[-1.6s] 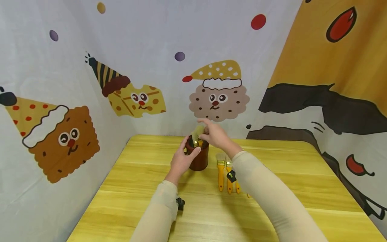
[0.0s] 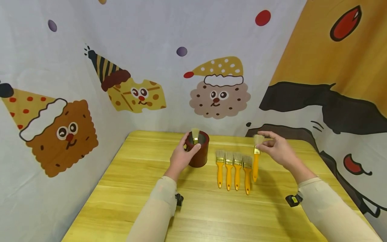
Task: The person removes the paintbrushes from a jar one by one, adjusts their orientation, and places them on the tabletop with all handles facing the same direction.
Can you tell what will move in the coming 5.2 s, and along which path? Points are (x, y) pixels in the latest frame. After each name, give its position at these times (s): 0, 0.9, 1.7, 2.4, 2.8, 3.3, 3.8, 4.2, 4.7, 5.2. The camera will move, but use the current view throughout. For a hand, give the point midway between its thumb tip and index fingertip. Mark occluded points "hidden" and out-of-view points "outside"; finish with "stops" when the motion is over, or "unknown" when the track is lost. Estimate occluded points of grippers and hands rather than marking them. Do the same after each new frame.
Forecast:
yellow-handled paintbrush: (256, 157) (257, 179) (255, 178) (255, 171) stops
right hand: (258, 139) (260, 162) (259, 163) (243, 144) (219, 144) (212, 150) (209, 154) stops

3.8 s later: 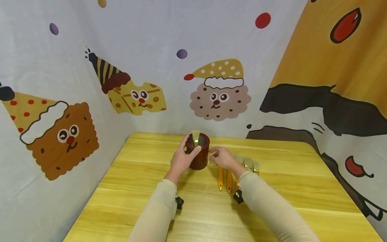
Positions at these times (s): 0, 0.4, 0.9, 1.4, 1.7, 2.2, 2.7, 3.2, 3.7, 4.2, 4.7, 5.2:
left hand: (195, 140) (195, 140) (195, 140) (195, 140) (195, 140) (195, 140) (195, 140) (195, 140) (184, 146) (189, 142) stops
right hand: (210, 156) (208, 158) (209, 159) (208, 159) (208, 159) (211, 160) (224, 154) (231, 155) (236, 152) (204, 132) (192, 133) (194, 134)

